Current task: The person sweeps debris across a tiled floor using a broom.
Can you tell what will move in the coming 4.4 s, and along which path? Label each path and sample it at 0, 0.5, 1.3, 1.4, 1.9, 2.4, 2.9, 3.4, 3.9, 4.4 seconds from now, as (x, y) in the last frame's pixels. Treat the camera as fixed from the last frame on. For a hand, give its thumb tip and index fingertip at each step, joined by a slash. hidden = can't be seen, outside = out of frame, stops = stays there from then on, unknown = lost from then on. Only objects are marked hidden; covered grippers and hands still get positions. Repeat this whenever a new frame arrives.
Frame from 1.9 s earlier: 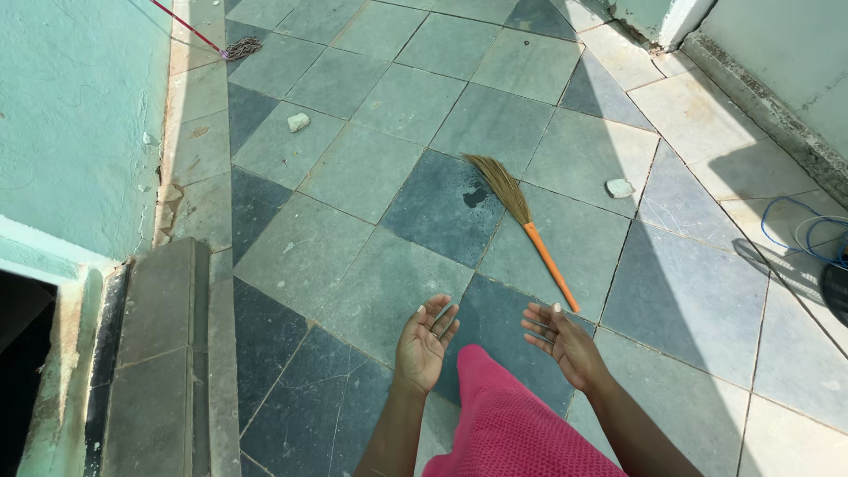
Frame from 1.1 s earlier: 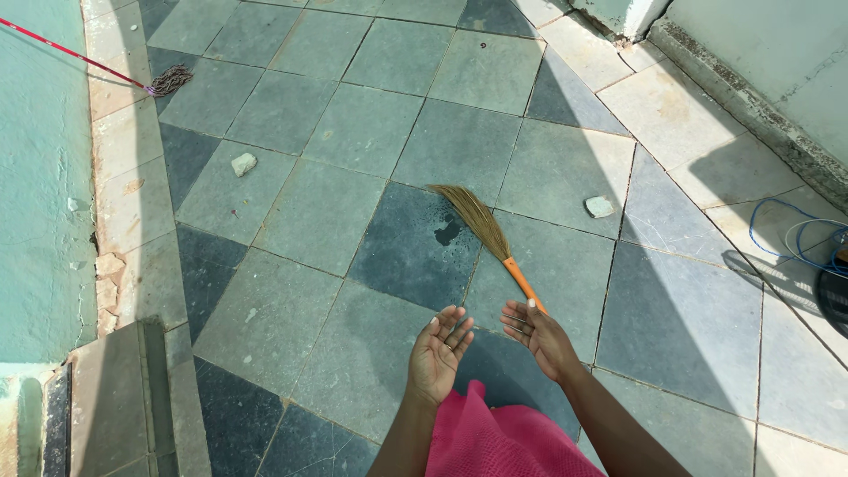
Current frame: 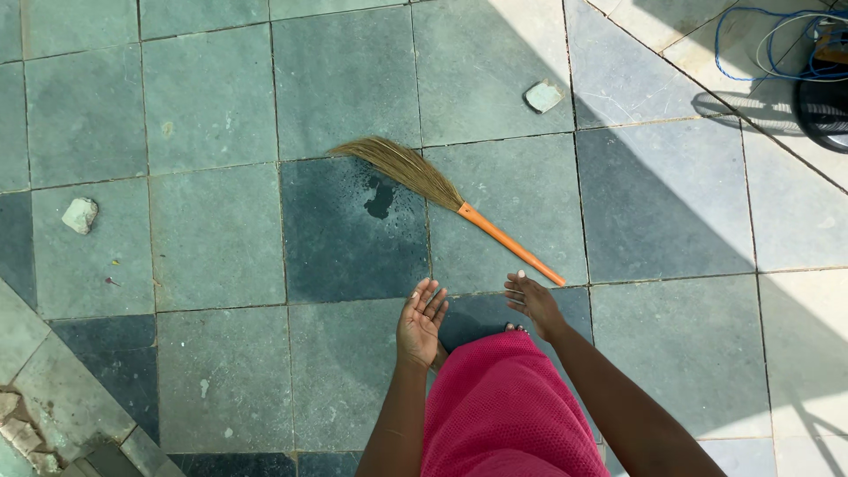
grass broom with orange handle: (465, 211) (465, 211) (466, 209) (464, 207) (445, 204) (553, 203) (453, 292) (535, 247) (392, 240) (314, 294)
left hand: (415, 294)/(427, 281) (456, 294)/(462, 284) (454, 258)/(459, 249) (452, 262)/(457, 253) (470, 301)/(476, 289) (451, 308)/(457, 288) (399, 361)/(400, 335) (342, 386)/(345, 358) (282, 386)/(291, 357) (249, 396)/(261, 368)
right hand: (522, 274)/(509, 278) (533, 285)/(546, 280) (518, 280)/(524, 264) (521, 282)/(524, 266) (511, 286)/(512, 258) (591, 313)/(590, 304) (498, 336)/(502, 338) (525, 308)/(536, 306) (445, 331)/(448, 316) (389, 356)/(396, 352)

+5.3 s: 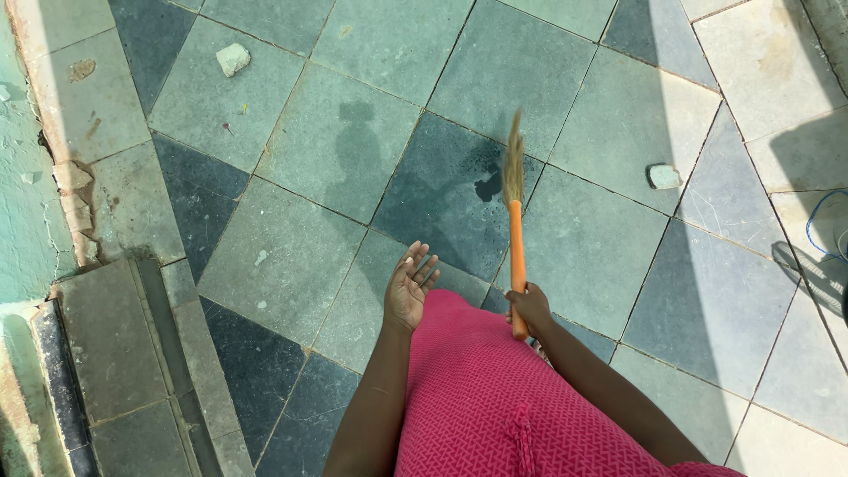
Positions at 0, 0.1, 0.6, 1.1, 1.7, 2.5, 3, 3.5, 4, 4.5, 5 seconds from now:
grass broom with orange handle: (515, 208) (552, 227) (515, 184) (535, 188) (588, 192) (604, 177) (650, 188) (696, 171) (789, 254) (814, 165) (776, 130)
left hand: (411, 260)/(417, 245) (408, 260)/(416, 244) (418, 255)/(424, 239) (465, 228)/(466, 214) (501, 206)/(499, 192) (553, 157)/(554, 149) (790, 20)/(817, 31) outside unknown
right hand: (506, 295)/(513, 286) (520, 292)/(527, 292) (534, 274)/(535, 266) (561, 246)/(561, 248) (589, 231)/(590, 236) (634, 251)/(635, 244) (630, 240)/(633, 243) (675, 259)/(690, 251) (757, 259)/(750, 267) (771, 234)/(778, 232) (773, 202)/(767, 201)

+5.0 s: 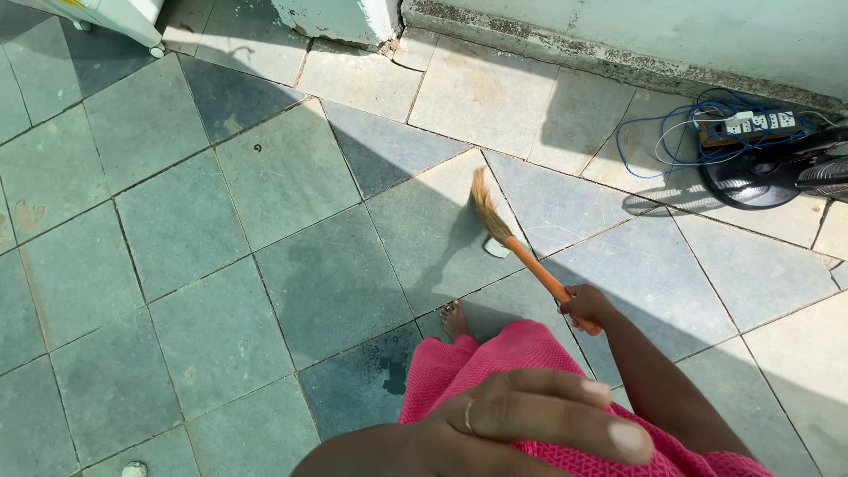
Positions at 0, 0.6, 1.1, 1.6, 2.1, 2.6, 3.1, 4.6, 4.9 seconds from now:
grass broom with orange handle: (511, 242) (483, 226) (485, 206) (566, 221) (500, 204) (545, 243) (571, 211) (626, 142) (548, 160)
left hand: outside (384, 191)/(396, 186) (393, 184)/(406, 182) (387, 200)/(400, 198) (388, 191)/(400, 189) (381, 195)/(392, 193) (418, 192)/(428, 191) (481, 172)/(492, 166) (461, 159)/(480, 153)
right hand: (561, 310)/(560, 299) (510, 284)/(518, 287) (516, 286)/(523, 280) (548, 283)/(554, 289) (522, 284)/(532, 272) (531, 292)/(538, 298) (560, 301)/(569, 296) (625, 219)/(628, 214) (596, 223)/(596, 217)

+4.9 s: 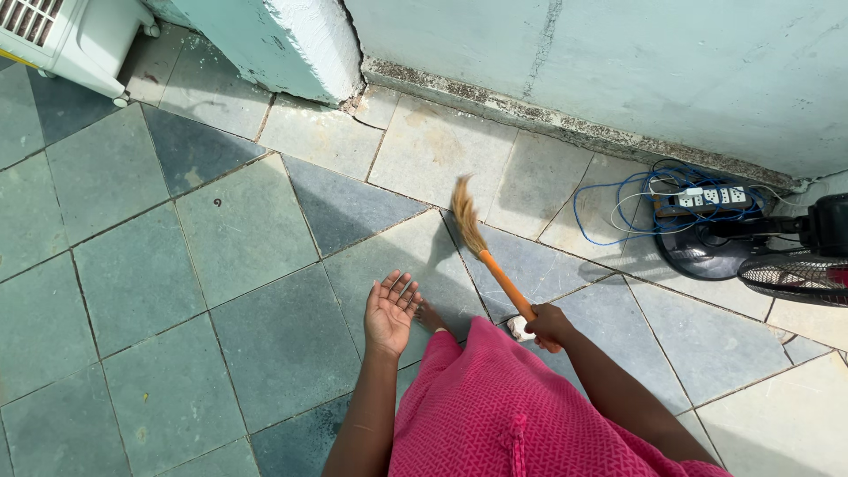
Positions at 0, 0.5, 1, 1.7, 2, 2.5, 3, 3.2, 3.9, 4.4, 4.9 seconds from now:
grass broom with orange handle: (485, 257) (548, 220) (482, 194) (476, 153) (532, 155) (444, 137) (402, 155) (415, 122) (388, 123) (342, 160) (357, 131)
left hand: (375, 284)/(396, 276) (344, 219)/(371, 210) (337, 185)/(363, 180) (350, 184)/(376, 175) (355, 173)/(377, 161) (342, 190)/(361, 174) (323, 205)/(340, 187) (302, 200)/(320, 182) (263, 197)/(281, 181) (238, 208)/(255, 189) (225, 215)/(242, 198)
right hand: (529, 328)/(531, 318) (529, 284)/(537, 284) (516, 291)/(524, 266) (527, 221)/(528, 213) (529, 212)/(534, 212) (514, 194)/(510, 173) (488, 184)/(483, 168) (474, 178)/(474, 161) (447, 180)/(448, 162) (426, 188)/(422, 168) (407, 169)/(410, 159)

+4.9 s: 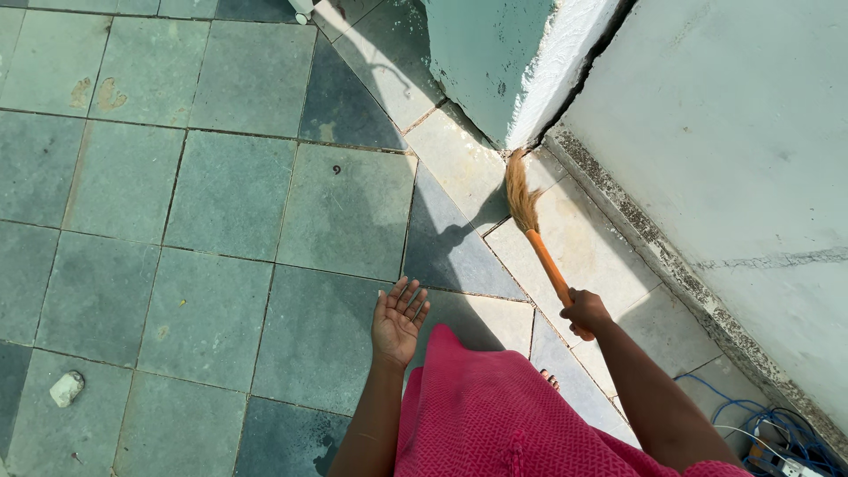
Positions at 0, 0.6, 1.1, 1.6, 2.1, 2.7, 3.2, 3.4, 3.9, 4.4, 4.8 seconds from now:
grass broom with orange handle: (533, 235) (527, 268) (581, 292) (496, 318) (497, 377) (550, 411) (430, 370) (525, 425) (386, 405) outside (432, 457)
left hand: (382, 290)/(406, 279) (391, 270)/(417, 260) (387, 303)/(413, 289) (393, 383)/(419, 365) (370, 414)/(396, 394) (306, 438)/(334, 421) (280, 446)/(309, 430) (278, 449)/(307, 435) (283, 454)/(312, 440) outside outside
right hand: (563, 312)/(569, 296) (537, 338)/(543, 332) (562, 375)/(572, 365) (541, 424)/(545, 394) (517, 439)/(521, 437) (514, 455)/(522, 454) outside/(466, 465) outside outside outside outside

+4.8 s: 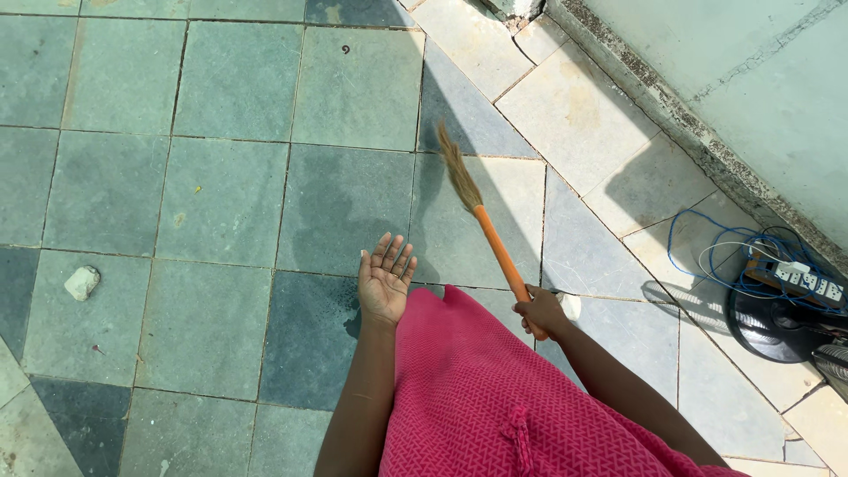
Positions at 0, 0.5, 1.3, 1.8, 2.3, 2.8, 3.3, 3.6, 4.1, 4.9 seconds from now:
grass broom with orange handle: (480, 212) (470, 289) (409, 312) (459, 241) (386, 226) (549, 220) (484, 161) (584, 185) (482, 140) (424, 106)
left hand: (364, 252)/(388, 238) (336, 268)/(361, 254) (264, 257)/(295, 246) (253, 253)/(283, 243) (267, 239)/(296, 228) (309, 209)/(334, 196) (337, 181)/(363, 170) (351, 165)/(376, 154) (340, 127)/(365, 118) (313, 102)/(337, 92)
right hand: (516, 308)/(519, 293) (485, 332)/(491, 334) (416, 351)/(421, 352) (446, 332)/(457, 321) (431, 307)/(437, 292) (521, 263)/(526, 268) (542, 246)/(541, 232) (573, 221)/(574, 224) (547, 219)/(545, 197) (478, 181)/(482, 165)

